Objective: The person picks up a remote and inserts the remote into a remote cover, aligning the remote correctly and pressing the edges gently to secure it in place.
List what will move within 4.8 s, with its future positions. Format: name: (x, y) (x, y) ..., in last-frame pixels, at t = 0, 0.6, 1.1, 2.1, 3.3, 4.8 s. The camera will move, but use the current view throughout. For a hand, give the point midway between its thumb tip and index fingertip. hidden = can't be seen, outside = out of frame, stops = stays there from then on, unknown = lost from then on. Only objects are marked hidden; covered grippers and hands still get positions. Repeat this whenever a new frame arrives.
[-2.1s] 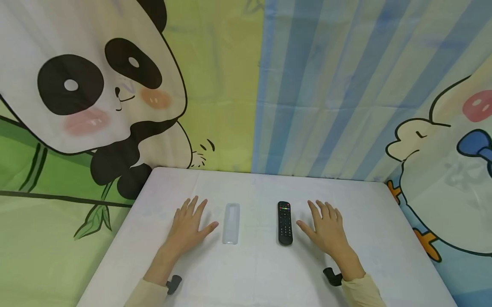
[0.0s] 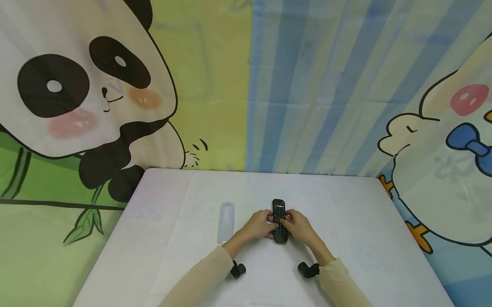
black remote control: (280, 221) (273, 219) (258, 218) (258, 206) (256, 214) (258, 210)
left hand: (274, 221) (267, 219) (252, 217) (246, 210) (251, 213) (242, 214)
right hand: (282, 218) (275, 215) (261, 213) (260, 205) (259, 213) (261, 201)

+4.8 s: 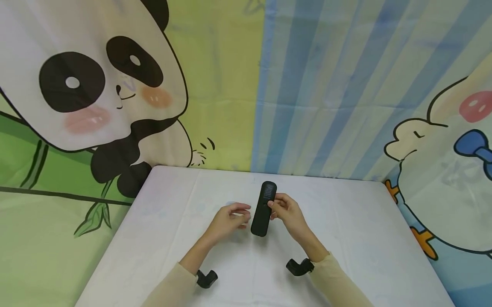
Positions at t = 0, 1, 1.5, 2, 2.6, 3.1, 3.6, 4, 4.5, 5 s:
black remote control: (264, 209) (242, 195) (239, 199) (239, 199) (258, 196) (263, 198) (250, 190) (250, 192) (258, 197) (258, 194)
translucent silicone remote cover: hidden (230, 225) (231, 224) (230, 225) (246, 225) (255, 230) stops
left hand: (248, 213) (224, 216) (224, 216) (226, 213) (242, 210) (253, 215) (247, 207) (249, 209) stops
right hand: (267, 201) (245, 189) (241, 192) (242, 192) (261, 189) (265, 192) (263, 202) (258, 213) (259, 217) (265, 216)

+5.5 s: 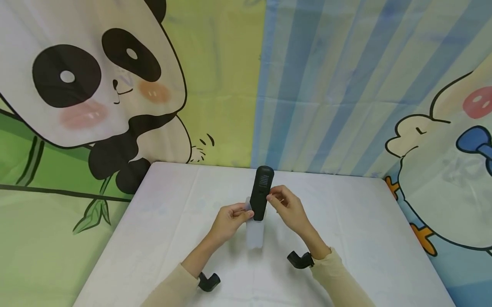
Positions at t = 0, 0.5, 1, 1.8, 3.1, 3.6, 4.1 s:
black remote control: (261, 194) (261, 199) (258, 204) (256, 206) (255, 203) (264, 219) (257, 215)
translucent silicone remote cover: (255, 226) (255, 232) (253, 229) (255, 223) (252, 212) (260, 213) (256, 204)
right hand: (267, 197) (269, 191) (264, 195) (260, 196) (261, 212) stops

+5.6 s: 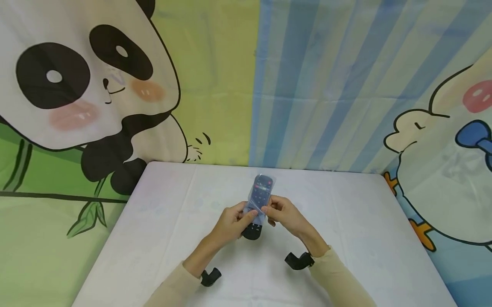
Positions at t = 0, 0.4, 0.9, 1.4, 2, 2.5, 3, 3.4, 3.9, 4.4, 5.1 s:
black remote control: (258, 208) (259, 206) (262, 205) (257, 201) (249, 200) (258, 206) (261, 207) (263, 205) (263, 206) (262, 212) (254, 204)
translucent silicone remote cover: (259, 200) (259, 199) (261, 200) (257, 197) (250, 195) (258, 202) (262, 203) (263, 200) (263, 201) (262, 206) (254, 215)
right hand: (260, 211) (258, 201) (260, 199) (257, 196) (258, 205) (256, 201) (259, 197) (260, 193) (258, 193) (257, 202) (264, 208)

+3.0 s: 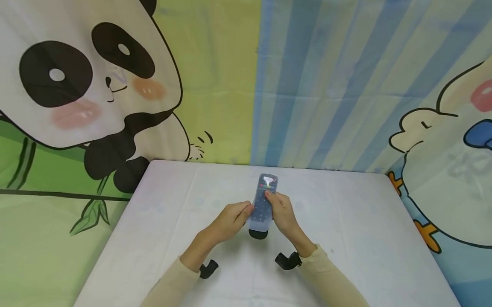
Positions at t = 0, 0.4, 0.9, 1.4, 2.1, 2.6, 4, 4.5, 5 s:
black remote control: (263, 207) (265, 204) (265, 206) (264, 213) (256, 204) (256, 211) (255, 219) (253, 217) (257, 211)
translucent silicone remote cover: (264, 203) (265, 200) (265, 201) (264, 206) (256, 215) (257, 220) (252, 229) (248, 226) (253, 219)
right hand: (261, 196) (261, 193) (260, 193) (259, 202) (266, 209) (265, 205) (261, 220) (262, 217) (272, 207)

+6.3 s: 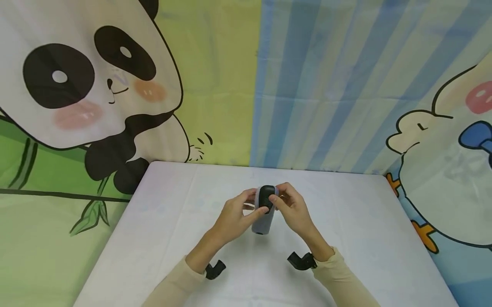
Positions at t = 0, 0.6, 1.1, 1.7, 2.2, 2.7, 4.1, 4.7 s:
black remote control: (264, 209) (267, 216) (265, 215) (259, 216) (260, 210) (256, 211) (258, 211) (256, 234)
translucent silicone remote cover: (264, 216) (266, 224) (265, 222) (259, 222) (259, 215) (254, 213) (256, 211) (254, 233)
left hand: (262, 203) (260, 211) (254, 207) (244, 193) (254, 201) (256, 214) (253, 220) (252, 243)
right hand: (270, 196) (271, 199) (266, 201) (258, 207) (261, 196) (269, 196) (271, 211) (271, 224)

